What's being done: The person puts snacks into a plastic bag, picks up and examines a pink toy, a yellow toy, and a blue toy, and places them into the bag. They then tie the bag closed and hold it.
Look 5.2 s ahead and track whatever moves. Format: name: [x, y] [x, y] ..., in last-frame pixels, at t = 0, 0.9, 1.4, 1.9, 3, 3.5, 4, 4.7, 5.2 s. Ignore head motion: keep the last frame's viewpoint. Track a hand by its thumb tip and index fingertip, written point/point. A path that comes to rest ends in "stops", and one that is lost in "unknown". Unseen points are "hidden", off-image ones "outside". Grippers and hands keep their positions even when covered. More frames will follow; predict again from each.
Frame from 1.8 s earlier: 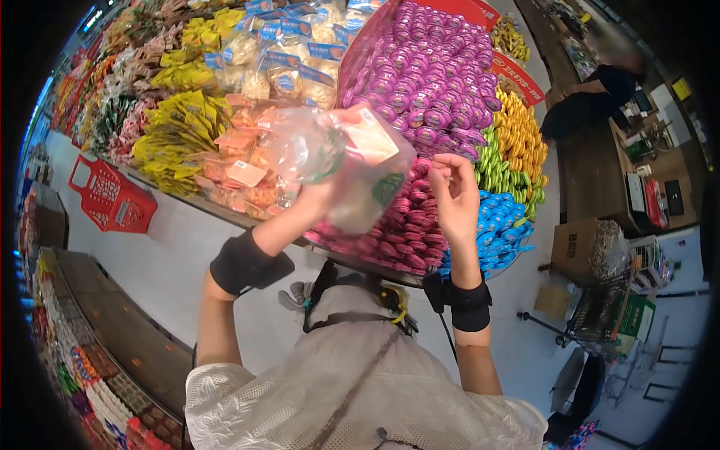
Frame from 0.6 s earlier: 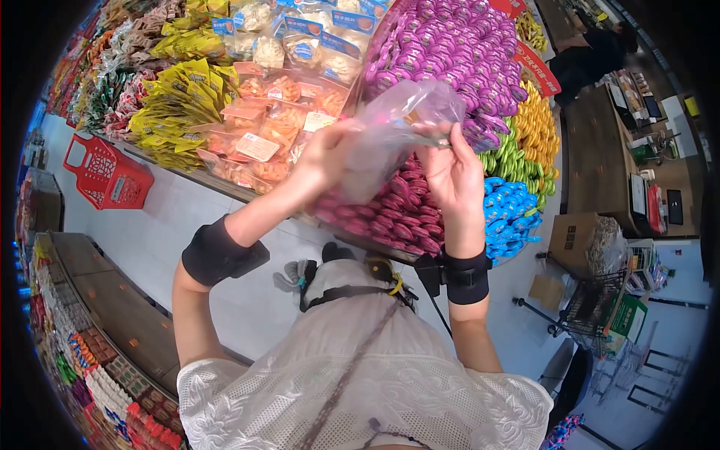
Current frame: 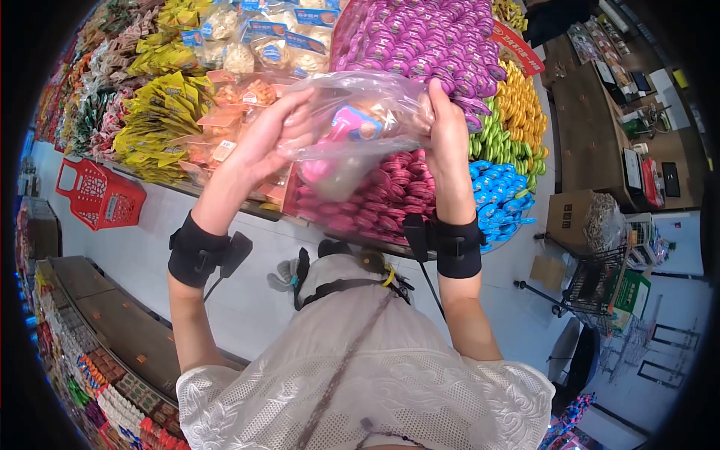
clear plastic bag of snacks: [351, 129] [360, 117] [360, 117] [358, 117] [365, 115] [366, 113] [364, 113] [360, 116] [359, 116]
pink-purple spoon-shaped toy pouch: hidden [498, 96] [498, 108] [502, 121] hidden hidden [519, 133] [490, 204] [490, 202]
golden-yellow spoon-shaped toy pouch: hidden hidden hidden hidden hidden hidden [531, 110] [520, 180] [521, 179]
left hand: [308, 91]/[288, 120] [294, 99]/[307, 103] [297, 100]/[311, 101] [296, 104]/[316, 92] [303, 115]/[308, 95] [302, 113]/[309, 97] [298, 111]/[306, 93] [296, 116]/[305, 99] [300, 128]/[303, 109]
right hand: [438, 81]/[418, 112] [504, 101]/[508, 98] [525, 112]/[520, 111] [532, 119]/[526, 116] [511, 113]/[513, 115] [506, 110]/[511, 114] [546, 120]/[543, 112] [547, 160]/[528, 136] [553, 164]/[533, 140]

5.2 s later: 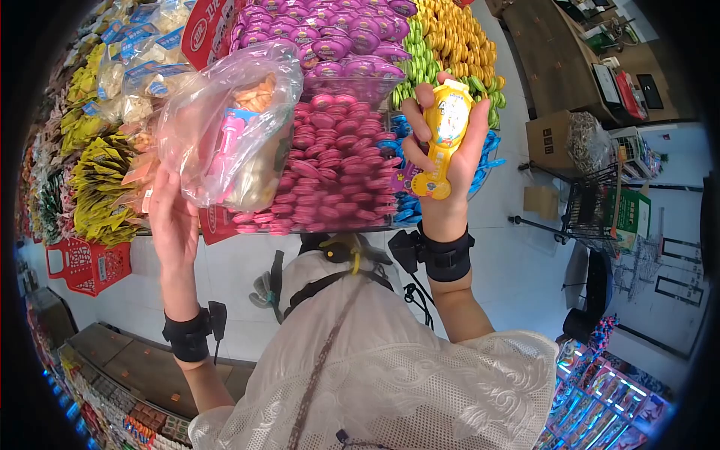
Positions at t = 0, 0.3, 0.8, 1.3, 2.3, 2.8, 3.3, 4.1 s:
clear plastic bag of snacks: [233, 126] [233, 128] [232, 131] [230, 134] [230, 139] [230, 137] [229, 140] [230, 134]
pink-purple spoon-shaped toy pouch: [405, 178] [407, 175] [409, 179] [408, 161] [459, 7] [440, 9] hidden hidden
golden-yellow spoon-shaped toy pouch: [444, 135] [445, 134] [447, 138] [434, 126] hidden hidden hidden [428, 145]
lemon-yellow spoon-shaped toy pouch: hidden hidden hidden hidden hidden hidden outside [427, 108]
left hand: [171, 175]/[178, 147] [182, 192]/[179, 160] [176, 196]/[174, 165] [175, 197]/[173, 165] [175, 198]/[166, 171] [177, 191]/[169, 168] [176, 199]/[167, 171] [174, 202]/[169, 168]
right hand: [489, 101]/[446, 77] [486, 100]/[445, 79] [484, 106]/[447, 86] [455, 90]/[432, 75] [424, 2]/outside [411, 8]/[413, 4] outside [462, 105]/[423, 77]

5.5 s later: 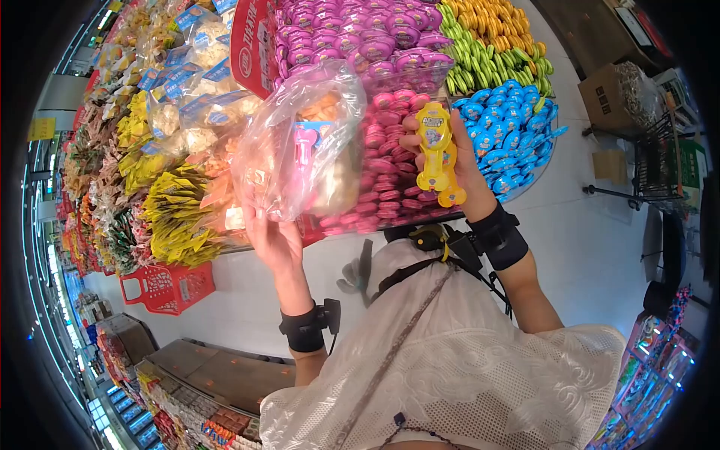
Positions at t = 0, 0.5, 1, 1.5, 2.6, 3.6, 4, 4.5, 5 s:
clear plastic bag of snacks: [304, 144] [304, 142] [304, 141] [304, 140] [303, 141] [303, 143] [285, 156] [288, 168] [281, 157]
pink-purple spoon-shaped toy pouch: hidden hidden [427, 201] [424, 199] [426, 195] hidden hidden [308, 134] hidden
golden-yellow spoon-shaped toy pouch: [451, 183] [465, 210] [461, 212] [459, 210] [458, 204] [385, 177] [342, 163] [296, 128] [308, 144]
lemon-yellow spoon-shaped toy pouch: [434, 141] [451, 162] [448, 163] [447, 161] [445, 157] [445, 158] [296, 156] [285, 138] [293, 132]
left hand: [258, 211]/[249, 184] [258, 213]/[249, 182] [259, 211]/[249, 185] [258, 211]/[248, 185] [258, 207]/[247, 183] [249, 212]/[249, 183] [229, 149]/[246, 125] [217, 156]/[240, 122] [194, 166]/[224, 142]
right hand: [457, 112]/[417, 101] [479, 123]/[432, 118] [473, 124]/[435, 117] [471, 122]/[433, 116] [474, 113]/[427, 114] [477, 119]/[427, 116] [258, 112]/[260, 151] [288, 96]/[278, 101] [317, 136]/[288, 106]

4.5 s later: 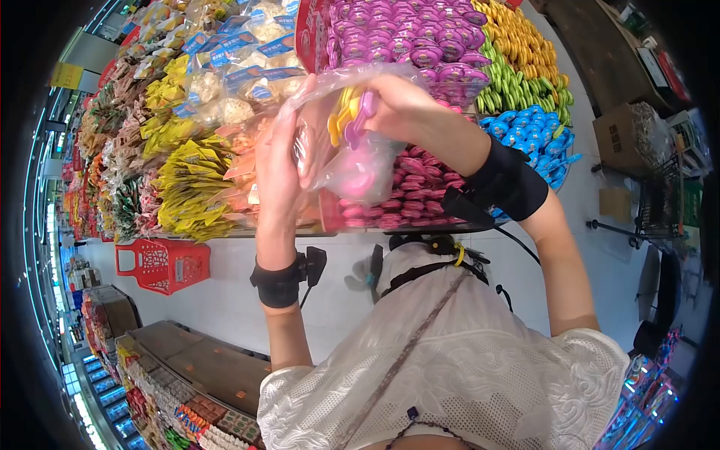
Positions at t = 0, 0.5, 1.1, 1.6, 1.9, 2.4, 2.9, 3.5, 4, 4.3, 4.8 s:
clear plastic bag of snacks: [349, 137] [334, 131] [345, 129] [353, 146] stops
golden-yellow spoon-shaped toy pouch: [351, 109] [362, 125] [374, 127] [367, 134] stops
lemon-yellow spoon-shaped toy pouch: [339, 117] [349, 112] [355, 110] [354, 121] stops
blue spoon-shaped toy pouch: hidden hidden hidden hidden hidden [539, 126] [548, 166] [540, 197] [541, 202] stops
left hand: [286, 108]/[308, 87] [249, 120]/[279, 107] [261, 125]/[291, 107] [278, 173]/[299, 151] [277, 177]/[298, 153] stops
right hand: [349, 79]/[338, 82] [373, 118]/[348, 87] [417, 93]/[400, 78] [532, 149]/[531, 139] [527, 148]/[527, 140] [558, 116]/[559, 121] [566, 130]/[571, 138] [555, 160]/[564, 164] [556, 166]/[565, 168] stops

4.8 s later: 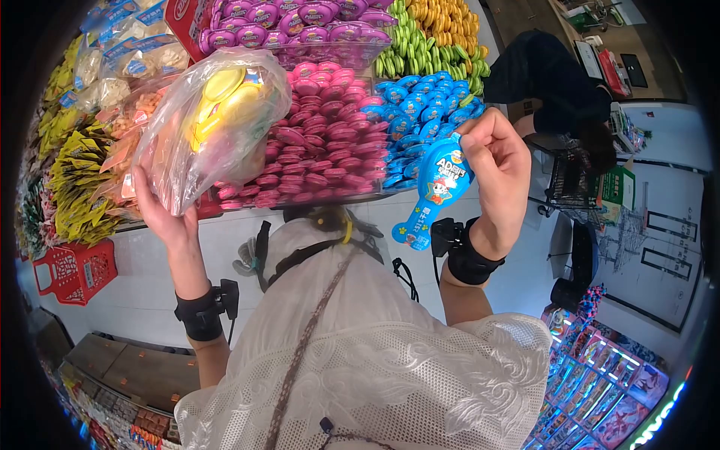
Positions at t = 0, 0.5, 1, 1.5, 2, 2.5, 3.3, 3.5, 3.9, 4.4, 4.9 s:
blue spoon-shaped toy pouch: [439, 184] [437, 133] [420, 162] [423, 186] [422, 195] [433, 196] stops
right hand: [463, 140]/[472, 145] [466, 90]/[443, 92] [457, 102]/[390, 89] [469, 118]/[382, 107] [458, 124]/[413, 159] [467, 138]/[428, 165] [474, 139]/[436, 154] [475, 140]/[435, 156] [474, 141]/[436, 157] [472, 134]/[435, 147] [467, 137]/[432, 151]

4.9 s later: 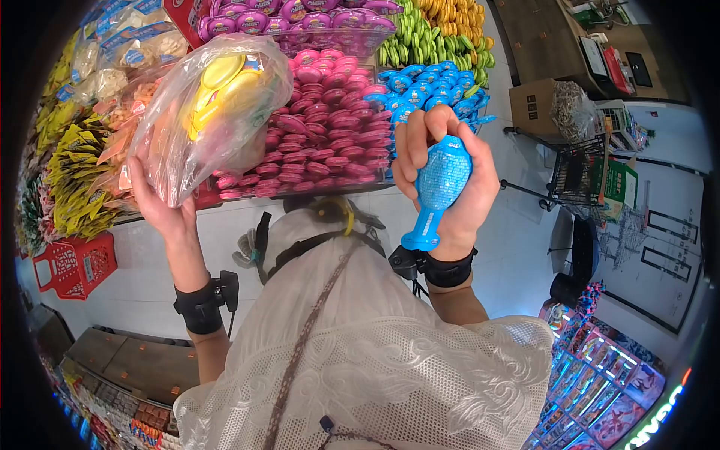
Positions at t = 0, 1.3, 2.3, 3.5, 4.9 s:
clear plastic bag of snacks: [213, 114] [215, 113] [171, 110] [135, 126] [183, 124]
lemon-yellow spoon-shaped toy pouch: [218, 78] [214, 81] [201, 72] hidden hidden
blue spoon-shaped toy pouch: [441, 184] [408, 142] [158, 108] hidden hidden
left hand: [131, 161]/[151, 129] [130, 162]/[154, 132] [84, 113]/[108, 103] [60, 88]/[86, 62] [127, 75]/[147, 66]
right hand: [480, 126]/[443, 139] [447, 86]/[414, 91] [257, 124]/[245, 99] [270, 13]/[266, 14] [251, 1]/outside

